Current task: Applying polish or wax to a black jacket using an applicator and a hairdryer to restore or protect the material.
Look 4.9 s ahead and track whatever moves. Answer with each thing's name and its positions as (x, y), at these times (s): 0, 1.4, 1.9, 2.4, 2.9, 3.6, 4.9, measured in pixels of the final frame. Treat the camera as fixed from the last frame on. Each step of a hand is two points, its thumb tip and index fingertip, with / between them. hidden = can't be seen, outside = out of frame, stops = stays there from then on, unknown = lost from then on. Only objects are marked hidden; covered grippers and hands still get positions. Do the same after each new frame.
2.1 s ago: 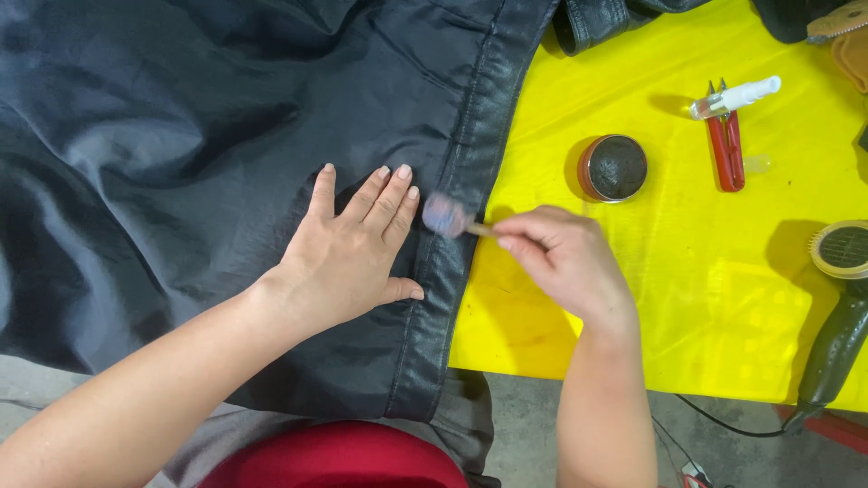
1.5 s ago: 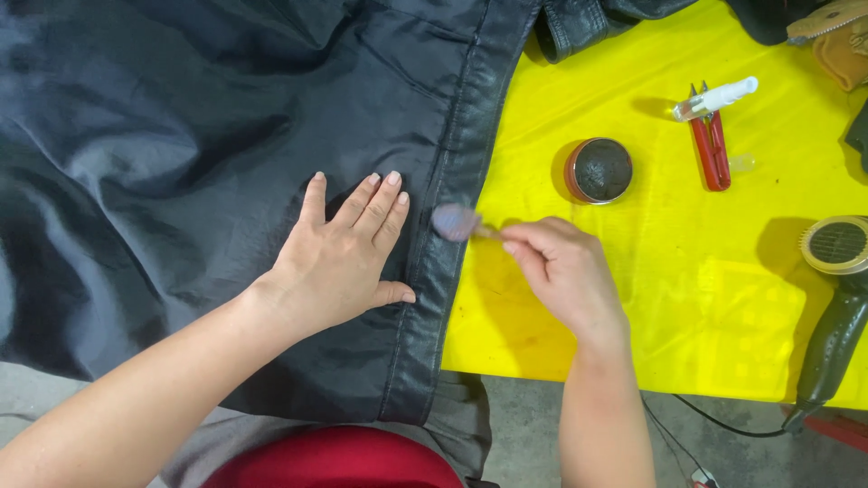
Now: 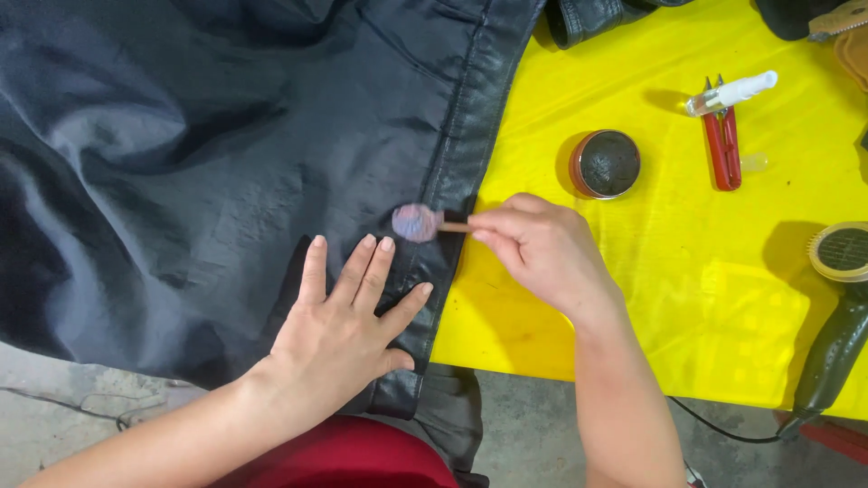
wooden stick applicator with knitted tip: (437, 225) (476, 176) (492, 154) (623, 182) (554, 198) (477, 187) hidden
black leather jacket: (264, 152) (264, 152) (264, 152) (264, 152) (264, 152) (264, 152) (245, 155)
left hand: (408, 362)/(429, 285) (409, 360)/(431, 285) (410, 362)/(432, 286) (410, 356)/(431, 284) (412, 360)/(429, 286) (411, 357)/(430, 282) (43, 139)/(19, 120)
right hand: (480, 232)/(470, 223) (521, 192)/(517, 183) (532, 174)/(529, 166) (660, 218)/(654, 201) (593, 228)/(585, 214) (517, 212)/(510, 205) (502, 20)/outside

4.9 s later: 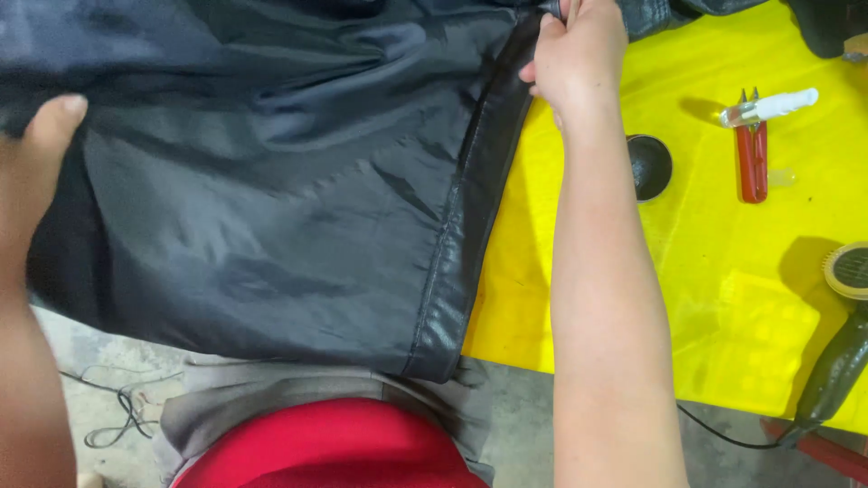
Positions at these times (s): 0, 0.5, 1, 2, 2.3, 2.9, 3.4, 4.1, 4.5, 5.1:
wooden stick applicator with knitted tip: hidden hidden outside (566, 140) (564, 138) (619, 23) (604, 13) (599, 123) (675, 179) (545, 222)
black leather jacket: (298, 136) (306, 75) (286, 47) (278, 73) (282, 71) (286, 90) (288, 91) (303, 93) (307, 110) (307, 110)
right hand: (549, 17)/outside outside outside (507, 136)/(506, 118) (503, 141)/(500, 119) (552, 74)/(555, 74) (535, 66)/(569, 48) (549, 118)/(534, 111) (693, 236)/(694, 219) (596, 251)/(591, 236)

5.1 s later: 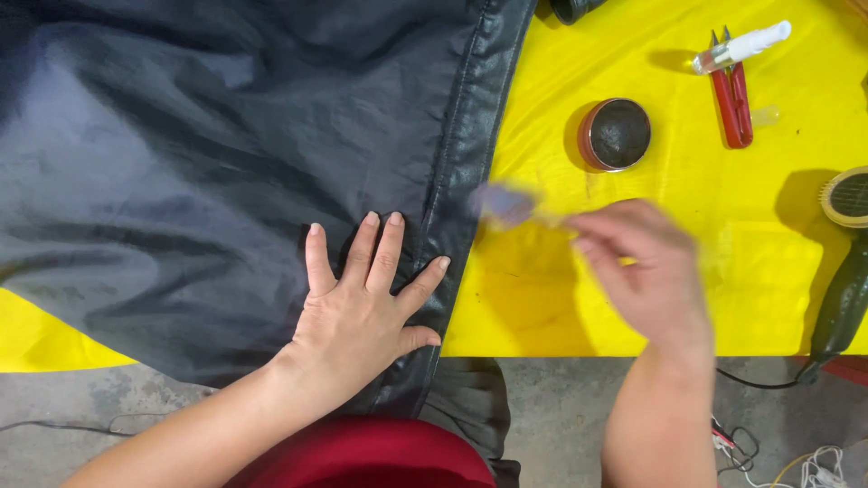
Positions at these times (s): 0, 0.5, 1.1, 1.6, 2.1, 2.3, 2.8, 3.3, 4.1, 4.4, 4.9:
wooden stick applicator with knitted tip: (526, 213) (476, 143) (481, 123) (473, 130) (462, 162) (484, 116) (472, 140) (474, 170) (492, 133) (502, 97) (491, 133)
left hand: (437, 339)/(445, 259) (438, 339)/(444, 260) (439, 341)/(446, 259) (439, 340)/(445, 260) (438, 341)/(445, 260) (440, 341)/(446, 261) (439, 341)/(445, 262) (439, 339)/(446, 260) (438, 341)/(445, 260) (437, 341)/(443, 261) (443, 301)/(426, 247)
right hand: (582, 234)/(575, 220) (525, 171)/(516, 155) (538, 155)/(528, 135) (528, 156)/(518, 137) (521, 175)/(507, 159) (538, 145)/(529, 128) (525, 168)/(517, 151) (535, 179)/(524, 174) (553, 127)/(539, 123) (564, 96)/(550, 90) (554, 147)/(544, 136)

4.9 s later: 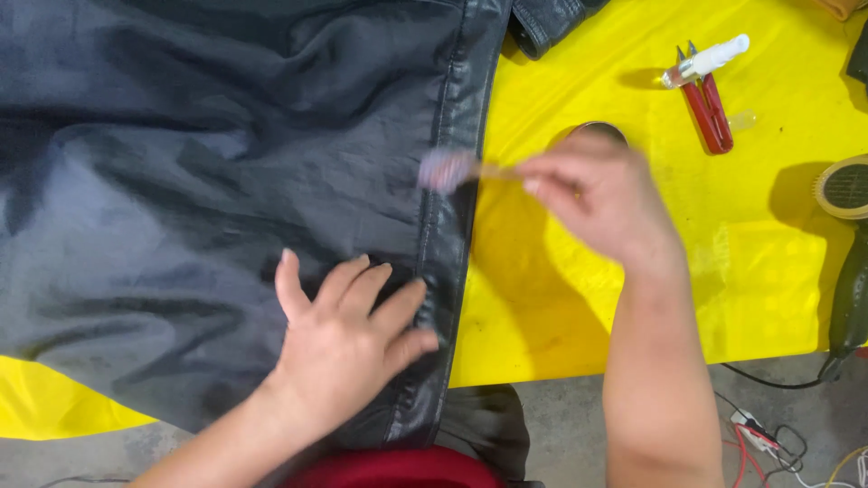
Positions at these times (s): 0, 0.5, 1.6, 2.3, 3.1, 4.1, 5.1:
wooden stick applicator with knitted tip: (471, 171) (467, 177) (590, 144) (652, 172) (487, 209) (497, 129) (495, 130)
left hand: (440, 336)/(419, 286) (426, 283)/(403, 217) (426, 284)/(400, 214) (451, 307)/(451, 243) (456, 303)/(461, 238) stops
right hand: (532, 178)/(521, 168) (520, 191)/(511, 179) (558, 190)/(655, 126) (686, 221)/(688, 205) (538, 226)/(530, 212) (549, 143)/(539, 139) (557, 145)/(545, 140)

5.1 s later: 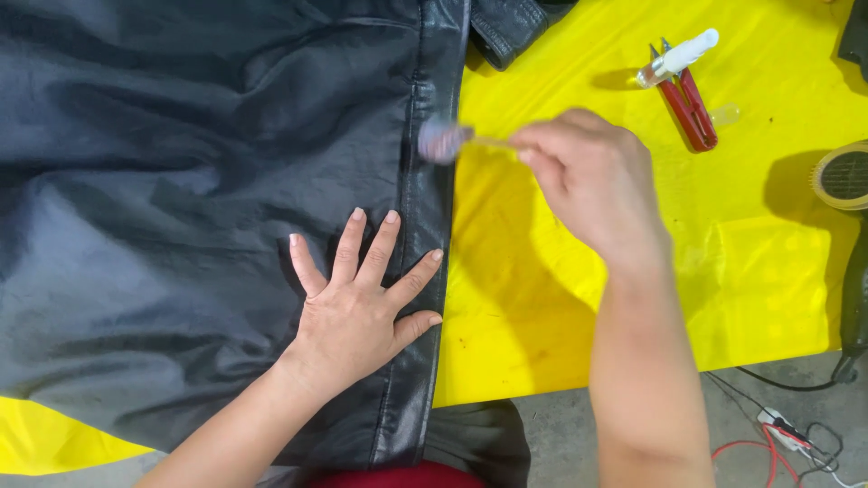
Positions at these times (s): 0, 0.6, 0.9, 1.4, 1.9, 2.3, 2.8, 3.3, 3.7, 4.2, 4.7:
wooden stick applicator with knitted tip: (462, 140) (618, 118) (627, 174) (637, 166) (634, 171) (475, 225) (453, 156) (459, 170) (472, 166) (490, 111) (477, 151)
right hand: (526, 151)/(514, 147) (678, 157)/(660, 139) (692, 207)/(664, 190) (689, 208)/(666, 189) (700, 208)/(678, 192) (535, 230)/(520, 223) (520, 150)/(500, 144) (521, 167)/(502, 161) (536, 168)/(519, 161) (552, 128)/(535, 120) (535, 172)/(525, 152)

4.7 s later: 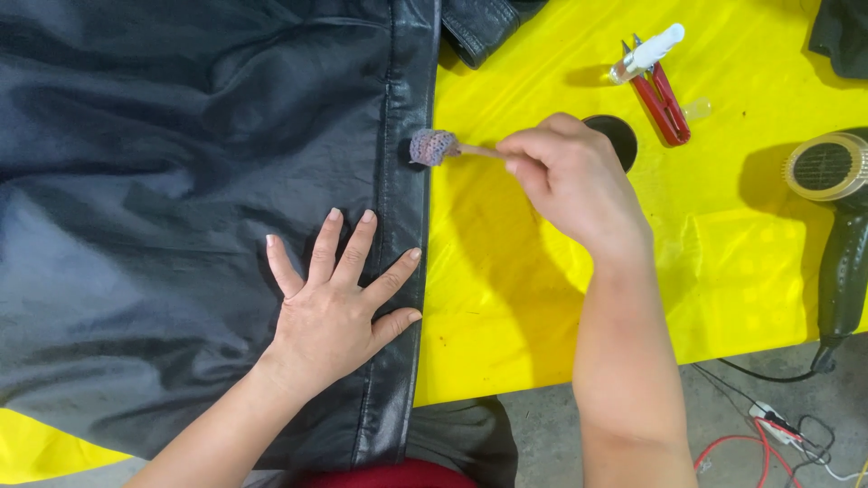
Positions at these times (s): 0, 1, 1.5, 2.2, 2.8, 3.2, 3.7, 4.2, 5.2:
wooden stick applicator with knitted tip: (454, 149) (609, 132) (611, 164) (428, 160) (418, 135) (437, 235) (615, 155) (408, 284) (404, 226)
left hand: (417, 314)/(414, 253) (415, 312)/(412, 253) (415, 313)/(414, 253) (417, 314)/(414, 254) (416, 314)/(413, 255) (413, 380)/(408, 312) (410, 365)/(407, 317) stops
right hand: (513, 168)/(502, 149) (660, 177)/(648, 151) (676, 204)/(657, 181) (491, 159)/(468, 148) (476, 138)/(458, 129) (505, 238)/(484, 227) (666, 191)/(658, 181) (463, 282)/(450, 271) (459, 230)/(447, 222)

